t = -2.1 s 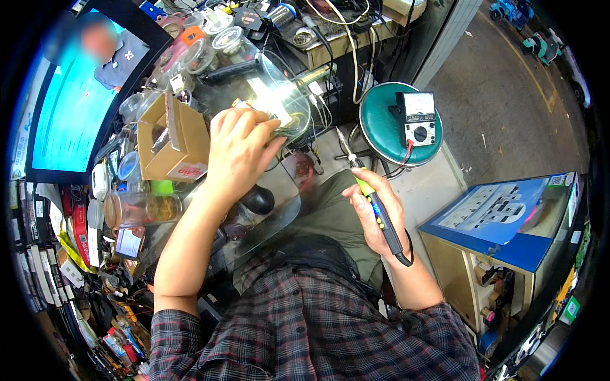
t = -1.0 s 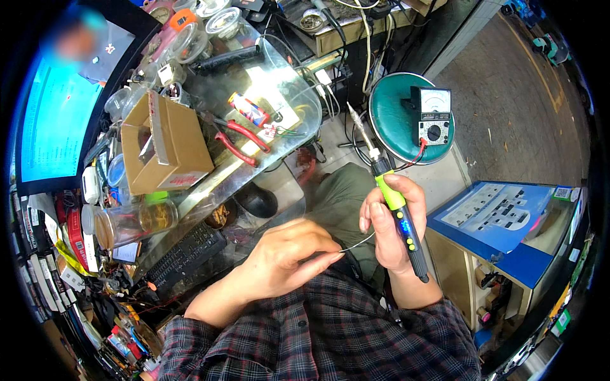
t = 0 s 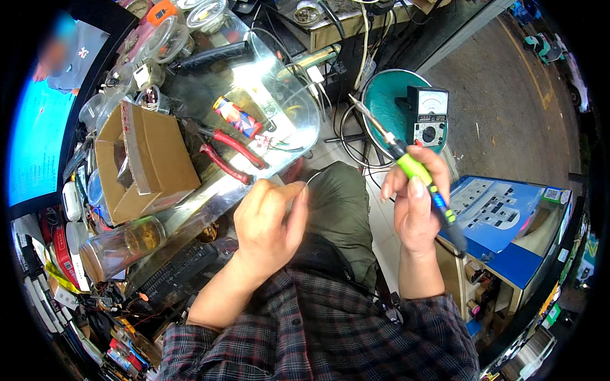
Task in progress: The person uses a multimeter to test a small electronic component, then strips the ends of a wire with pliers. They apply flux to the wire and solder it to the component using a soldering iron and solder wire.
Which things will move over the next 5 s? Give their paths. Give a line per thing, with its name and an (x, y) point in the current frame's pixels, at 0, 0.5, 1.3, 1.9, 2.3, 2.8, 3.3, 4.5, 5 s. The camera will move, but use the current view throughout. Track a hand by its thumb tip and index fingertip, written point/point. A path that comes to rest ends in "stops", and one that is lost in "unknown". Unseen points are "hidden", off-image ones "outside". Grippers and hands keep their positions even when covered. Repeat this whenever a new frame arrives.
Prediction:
green and black soldering iron: (413, 170) (416, 165) (397, 166) (394, 171) (392, 173) (391, 174) (390, 174) (403, 174) (464, 221)
thin silver solder wire: (311, 179) (299, 164) (300, 157) stops
left hand: (298, 196)/(300, 192) (286, 182)/(285, 180) (291, 170)/(286, 169) (291, 170)/(287, 168) (291, 169)/(287, 168) (291, 170)/(286, 169) (291, 171)/(287, 169) (292, 171)/(287, 170) (220, 139)/(216, 129)
right hand: (415, 183)/(407, 149) (433, 164)/(412, 149) (400, 159)/(386, 150) (386, 166)/(378, 153) (387, 172)/(379, 157) (386, 174)/(379, 159) (386, 174)/(379, 159) (403, 171)/(394, 155) (441, 249)/(476, 206)

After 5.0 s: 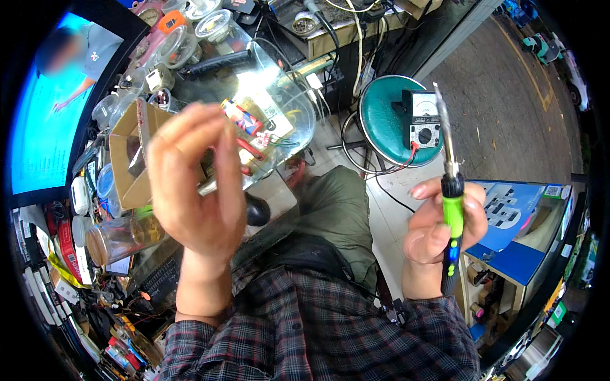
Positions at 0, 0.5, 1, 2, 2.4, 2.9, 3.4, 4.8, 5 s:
green and black soldering iron: (453, 205) (403, 173) (380, 182) (373, 181) (373, 181) (378, 185) (373, 186) (379, 183) (385, 181)
thin silver solder wire: (295, 154) (294, 153) (293, 151) (294, 151) (294, 150) (290, 151) (292, 150) (238, 104) (213, 79)
left hand: (223, 130)/(219, 121) (271, 146)/(272, 140) (287, 162)/(280, 163) (291, 163)/(279, 164) (289, 161)/(280, 164) (284, 162)/(275, 163) (284, 161)/(276, 162) (232, 120)/(226, 115) (209, 97)/(204, 93)
right hand: (431, 234)/(463, 190) (395, 174)/(394, 155) (367, 178)/(366, 160) (357, 181)/(359, 163) (357, 181)/(359, 163) (362, 185)/(364, 164) (354, 186)/(358, 166) (370, 185)/(373, 165) (379, 186)/(380, 166)

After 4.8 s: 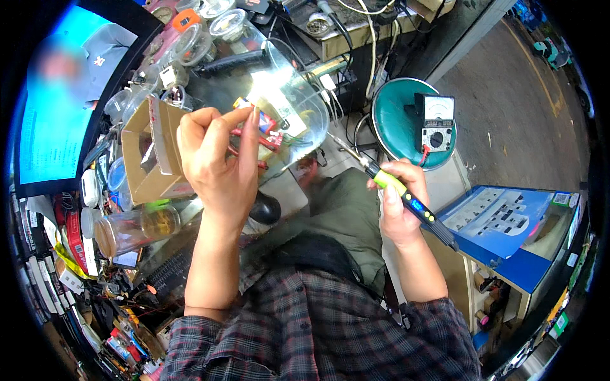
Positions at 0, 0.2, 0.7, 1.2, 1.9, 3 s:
green and black soldering iron: (391, 185) (396, 183) (397, 178) (410, 142) hidden hidden
thin silver solder wire: (256, 102) (232, 77) (236, 76) (225, 81) (210, 88) (210, 88)
left hand: (250, 117)/(244, 112) (228, 94)/(223, 90) (244, 103)/(229, 82) (252, 116)/(245, 83) (231, 165)/(237, 137) (254, 149)/(253, 133)
right hand: (382, 186)/(385, 166) (391, 187)/(392, 168) (393, 181)/(393, 164) (403, 136)/(407, 124) outside (311, 157)/(311, 137)

